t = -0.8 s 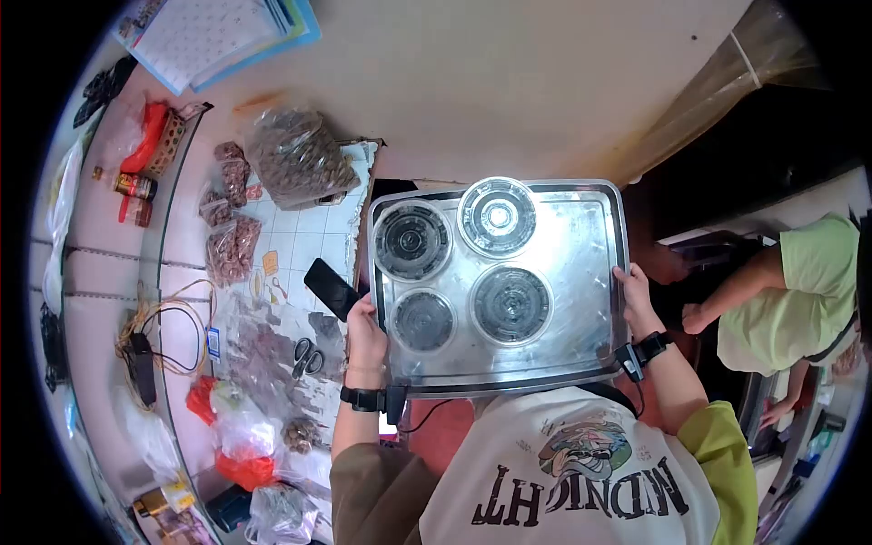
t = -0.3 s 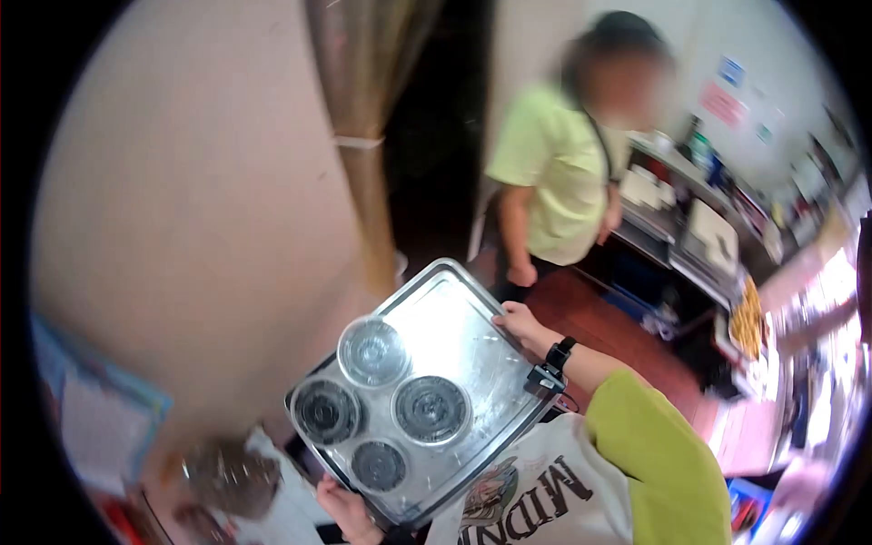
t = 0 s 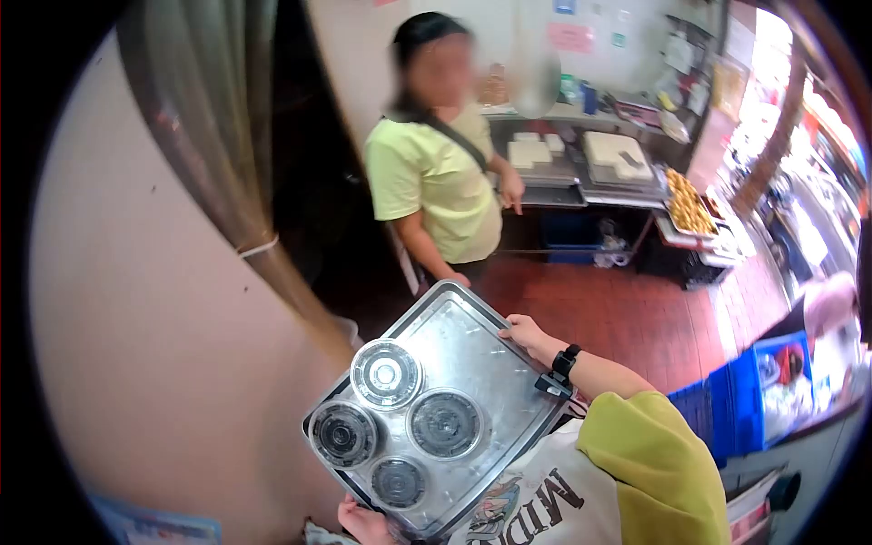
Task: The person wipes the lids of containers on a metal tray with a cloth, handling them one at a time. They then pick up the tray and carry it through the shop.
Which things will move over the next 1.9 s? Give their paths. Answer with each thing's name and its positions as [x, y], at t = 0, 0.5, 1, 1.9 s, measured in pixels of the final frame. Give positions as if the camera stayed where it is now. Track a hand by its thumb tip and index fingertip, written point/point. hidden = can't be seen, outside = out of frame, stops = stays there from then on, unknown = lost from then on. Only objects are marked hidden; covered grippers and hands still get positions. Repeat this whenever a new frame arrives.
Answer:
metal tray with lidded containers: [436, 406] [483, 349] [646, 279] [755, 276]
left hand: [354, 501]/[356, 491] [386, 396]/[389, 388] [566, 272]/[575, 267] [737, 221]/[740, 223]
right hand: [496, 329]/[499, 328] [561, 323]/[563, 323] [701, 300]/[703, 300] [772, 352]/[775, 353]

